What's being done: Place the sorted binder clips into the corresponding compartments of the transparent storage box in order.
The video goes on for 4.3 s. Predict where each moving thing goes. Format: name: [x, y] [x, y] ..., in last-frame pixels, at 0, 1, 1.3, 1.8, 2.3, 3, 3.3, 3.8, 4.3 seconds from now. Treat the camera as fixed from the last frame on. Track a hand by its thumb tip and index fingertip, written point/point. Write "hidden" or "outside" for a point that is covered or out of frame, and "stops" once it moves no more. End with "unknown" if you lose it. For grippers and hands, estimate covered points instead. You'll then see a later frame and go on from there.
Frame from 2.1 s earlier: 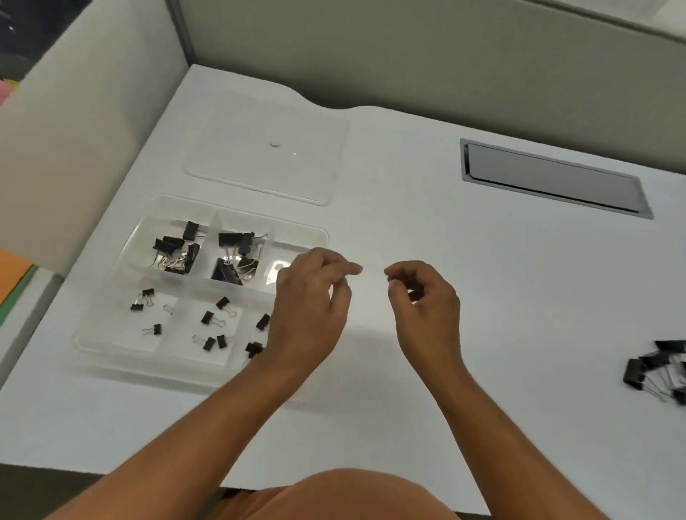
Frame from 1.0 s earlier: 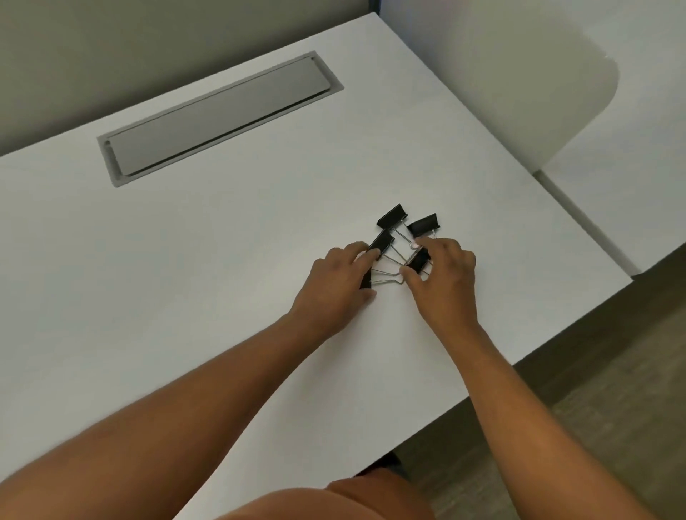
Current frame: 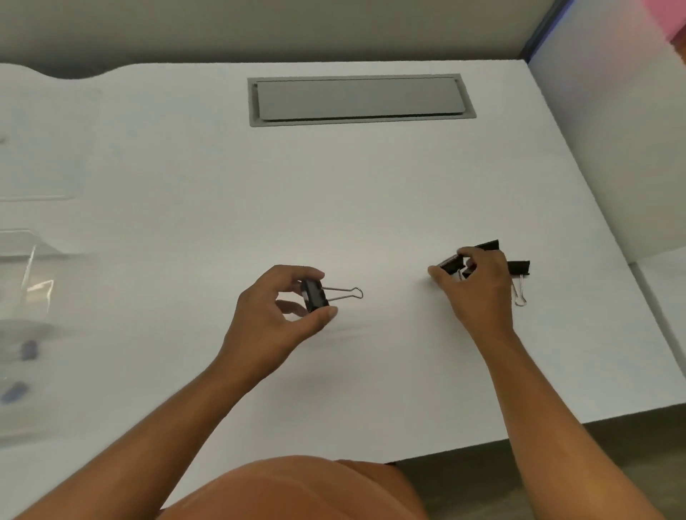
large black binder clip: [313, 293] outside outside outside outside outside [2, 281] stops
large black binder clip: [469, 270] hidden hidden outside outside stops
large black binder clip: [451, 264] outside outside stops
left hand: [332, 309]/[322, 279] outside outside outside outside outside outside [136, 287]/[145, 266] [440, 295]/[452, 265]
right hand: [432, 269]/[457, 254] outside outside outside outside outside/[0, 257] outside [182, 288]/[174, 260] [484, 292]/[493, 270]

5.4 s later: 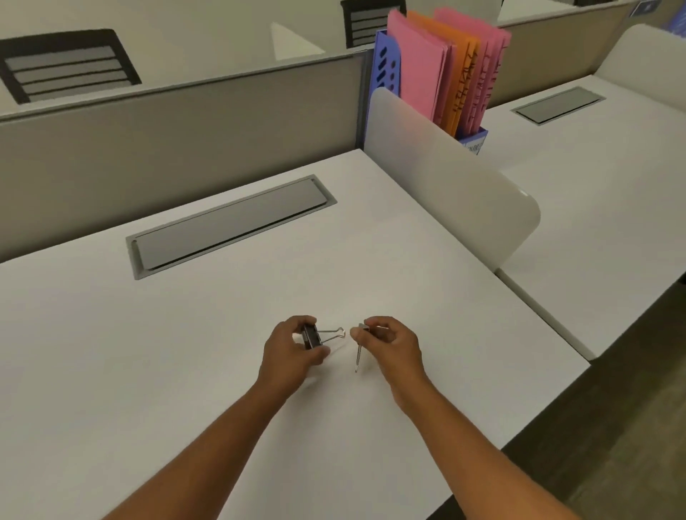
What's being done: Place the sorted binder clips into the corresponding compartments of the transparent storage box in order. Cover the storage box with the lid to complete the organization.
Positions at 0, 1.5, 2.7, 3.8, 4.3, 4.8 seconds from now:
large black binder clip: [311, 336] outside outside outside hidden hidden
large black binder clip: [364, 328] outside outside outside hidden hidden
left hand: [328, 349]/[316, 324] outside outside outside outside outside
right hand: [351, 331]/[362, 326] outside outside outside outside outside

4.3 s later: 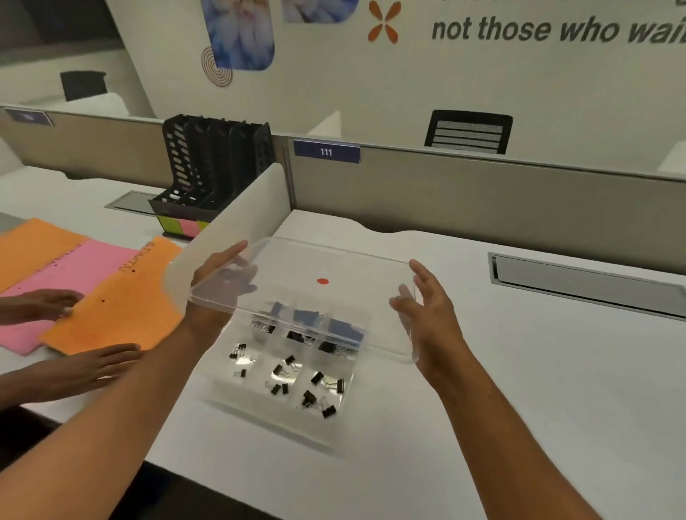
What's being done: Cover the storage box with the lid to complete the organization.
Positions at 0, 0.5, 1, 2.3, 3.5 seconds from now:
transparent plastic lid: [320, 286] [290, 338] [288, 343] [295, 344] [289, 340]
left hand: [247, 271]/[257, 248] [232, 319]/[227, 304] [233, 323]/[232, 310] [265, 279]/[267, 282] [237, 329]/[230, 319]
right hand: [394, 296]/[407, 260] [347, 361]/[372, 328] [339, 363]/[358, 341] [363, 300]/[359, 317] [338, 358]/[354, 357]

